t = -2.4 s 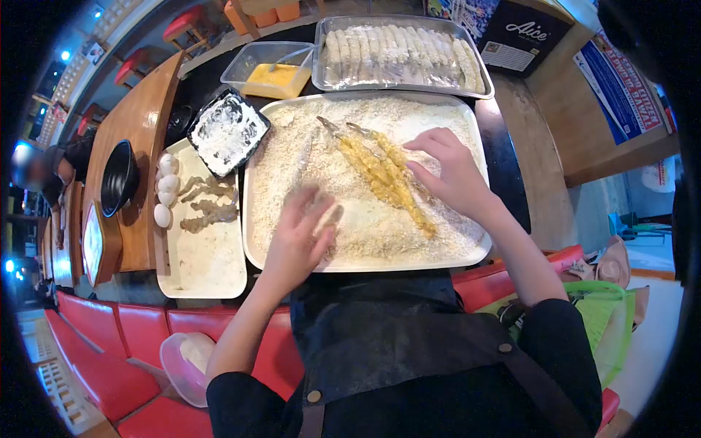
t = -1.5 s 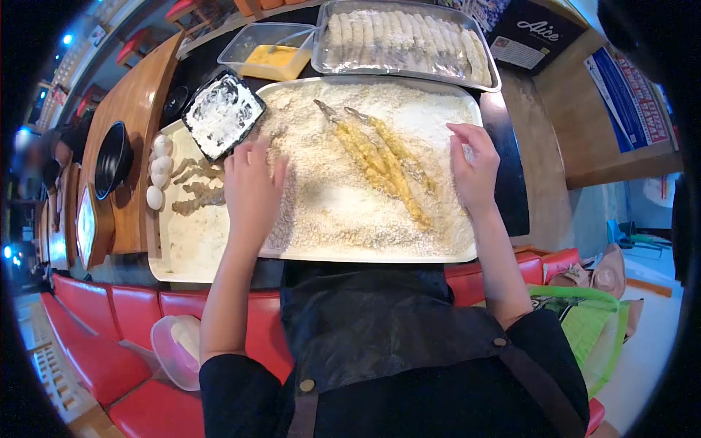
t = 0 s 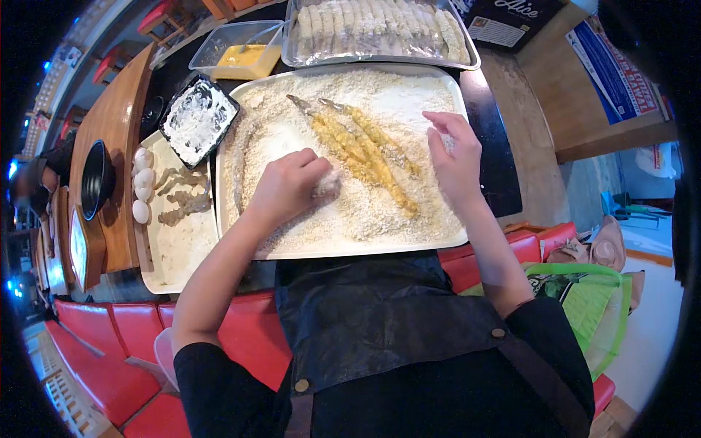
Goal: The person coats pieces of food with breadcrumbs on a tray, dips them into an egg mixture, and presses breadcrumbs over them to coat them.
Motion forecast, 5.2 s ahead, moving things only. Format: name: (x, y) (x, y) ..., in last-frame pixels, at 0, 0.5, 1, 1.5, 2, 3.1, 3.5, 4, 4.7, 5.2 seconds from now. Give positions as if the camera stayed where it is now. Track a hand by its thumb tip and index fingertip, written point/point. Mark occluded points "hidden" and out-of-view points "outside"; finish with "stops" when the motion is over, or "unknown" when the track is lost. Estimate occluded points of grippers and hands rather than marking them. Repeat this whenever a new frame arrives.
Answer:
long shrimp coated in egg and crumbs: (350, 155) (350, 155) (350, 155) (350, 155) (350, 155) (350, 155) (337, 132) (341, 133) (400, 119) (329, 195)
left hand: (329, 190)/(325, 172) (402, 151)/(400, 137) (331, 153)/(350, 122) (353, 143)/(361, 109) (353, 230)/(354, 167) (306, 126)/(309, 117) (307, 103)/(300, 114) (296, 109)/(290, 119) (387, 92)/(361, 96) (283, 145)/(284, 135)
right hand: (431, 131)/(427, 117) (381, 226)/(413, 147) (398, 192)/(418, 124) (401, 155)/(424, 108) (403, 242)/(413, 201) (385, 132)/(387, 129) (396, 136)/(399, 134) (409, 138)/(408, 131) (445, 113)/(444, 105) (377, 140)/(367, 127)

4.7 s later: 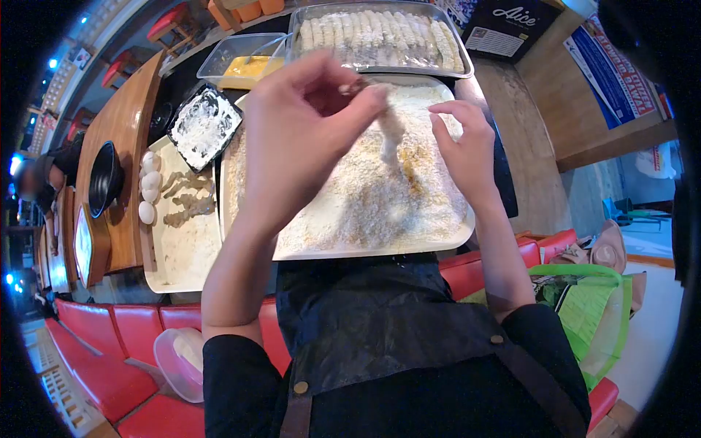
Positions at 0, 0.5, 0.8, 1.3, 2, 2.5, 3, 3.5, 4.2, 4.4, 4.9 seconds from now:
long shrimp coated in egg and crumbs: (388, 123) (326, 198) (326, 198) (335, 197) (333, 206) (332, 205) (335, 187) (334, 200) stops
left hand: (374, 97)/(352, 102) (284, 152)/(285, 142) (317, 136)/(325, 135) (323, 209)/(334, 179) (354, 229)/(380, 202) (337, 193)/(353, 158) (334, 161)/(341, 138) (363, 219)/(372, 174) (340, 212)/(347, 174) (330, 220)/(336, 194) (318, 233)/(318, 201)
right hand: (436, 119)/(435, 111) (372, 146)/(362, 134) (355, 152)/(346, 132) (368, 200)/(354, 177) (401, 147)/(399, 129) (370, 208)/(359, 177) (396, 172)/(386, 145) (413, 148)/(403, 128) (387, 178)/(374, 160) (362, 201)/(346, 183) (367, 199)/(347, 184)

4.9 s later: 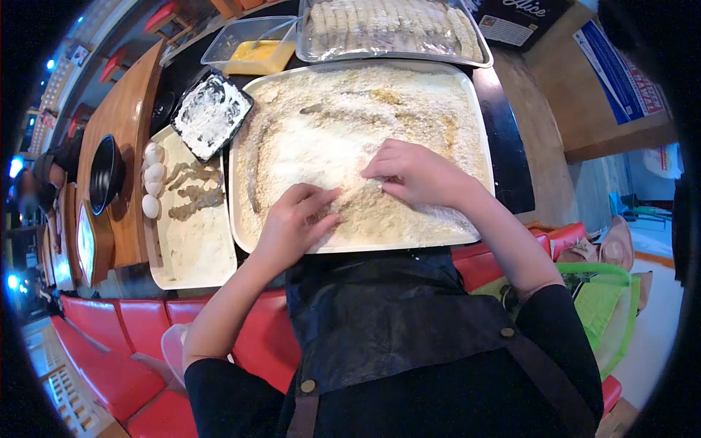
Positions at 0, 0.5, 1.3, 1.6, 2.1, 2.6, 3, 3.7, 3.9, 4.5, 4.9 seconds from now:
long shrimp coated in egg and crumbs: (353, 194) (360, 192) (343, 174) (338, 171) (342, 174) (328, 154) (330, 159) (343, 169) (345, 176) (344, 177) (349, 181)
left hand: (335, 226)/(335, 192) (390, 229)/(412, 183) (361, 173)/(365, 127) (360, 168)/(363, 121) (368, 174)/(367, 124) (332, 158)/(329, 113) (344, 167)/(341, 125) (328, 183)/(330, 161) (335, 188)/(338, 168) (332, 190)/(331, 169) (337, 190)/(338, 173)
right hand: (387, 191)/(366, 175) (390, 149)/(370, 143) (412, 136)/(401, 118) (416, 137)/(406, 117) (418, 126)/(413, 113) (402, 141)/(411, 142) (378, 133)/(372, 121) (368, 173)/(360, 159) (364, 181)/(357, 164) (358, 180)/(349, 166) (364, 183)/(354, 164)

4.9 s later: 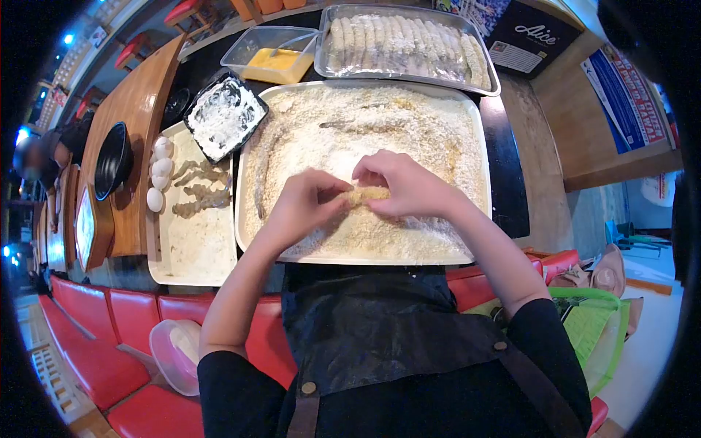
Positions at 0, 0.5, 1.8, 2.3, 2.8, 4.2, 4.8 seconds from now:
long shrimp coated in egg and crumbs: (355, 196) (355, 189) (344, 180) (349, 162) (358, 153) (337, 162) (340, 160)
metal tray of breaded shrimp with plastic wrap: (406, 48) (406, 48) (406, 48) (406, 48) (406, 48) (417, 50) (446, 37)
left hand: (342, 204)/(344, 188) (349, 199)/(353, 176) (372, 192)/(379, 143) (356, 171)/(356, 124) (357, 160)/(357, 141) (315, 188)/(316, 188) (316, 186)/(319, 188)
right hand: (369, 200)/(361, 181) (373, 183)/(366, 161) (449, 137)/(443, 125) (429, 145)/(424, 130) (382, 144)/(380, 129) (431, 12)/(436, 10) (485, 34)/(494, 41)

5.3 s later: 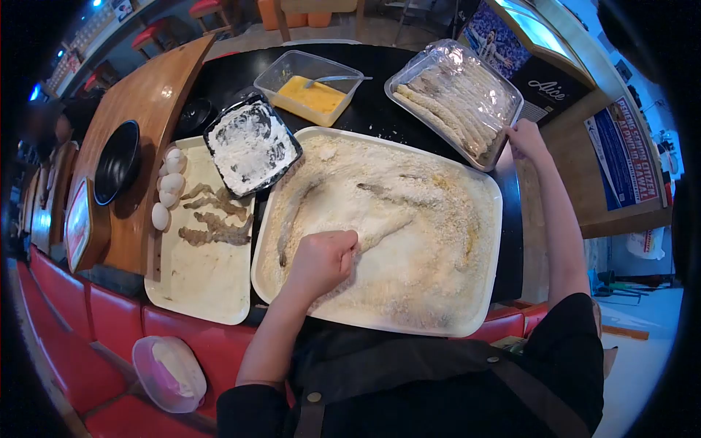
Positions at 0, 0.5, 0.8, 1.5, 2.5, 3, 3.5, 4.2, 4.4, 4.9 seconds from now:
long shrimp coated in egg and crumbs: (370, 238) (372, 238) (371, 237) (384, 233) (379, 237) (384, 254) (386, 264) (384, 272) (381, 266) (390, 263)
metal tray of breaded shrimp with plastic wrap: (455, 102) (455, 101) (459, 98) (460, 117) stops
left hand: (346, 249)/(347, 250) (347, 247)/(349, 248) (348, 246)/(350, 246) (386, 249)/(404, 213) (380, 251)/(378, 223) (376, 262)/(378, 241) (371, 270)/(374, 254) (376, 280)/(376, 259) stops
right hand: (507, 125)/(513, 133) (507, 146)/(505, 134) (475, 149)/(485, 140) (452, 152)/(456, 145) (416, 229)/(407, 217) (407, 258)/(398, 245) (403, 268)/(398, 252) (398, 277)/(391, 258) (395, 271)/(391, 255) (421, 263)/(418, 246)

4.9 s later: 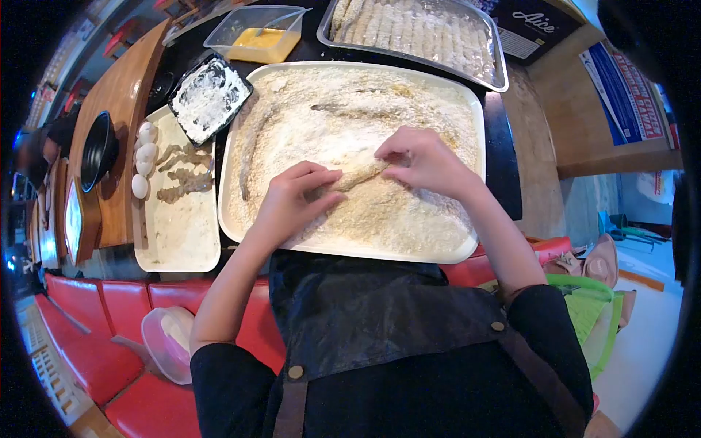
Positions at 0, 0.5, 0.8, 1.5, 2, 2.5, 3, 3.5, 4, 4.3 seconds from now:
left hand: (336, 196)/(338, 174) (346, 198)/(347, 179) (344, 192)/(347, 177) (382, 213)/(391, 157) (393, 216)/(401, 158) (382, 192)/(384, 139) (396, 205)/(394, 148) (382, 185)/(378, 129) (378, 182)/(374, 131) (397, 202)/(399, 147)
right hand: (387, 175)/(381, 156) (380, 186)/(367, 163) (378, 181)/(364, 163) (501, 97)/(501, 84) (490, 93)/(490, 79) (491, 92)/(490, 77) (486, 92)/(485, 77) stops

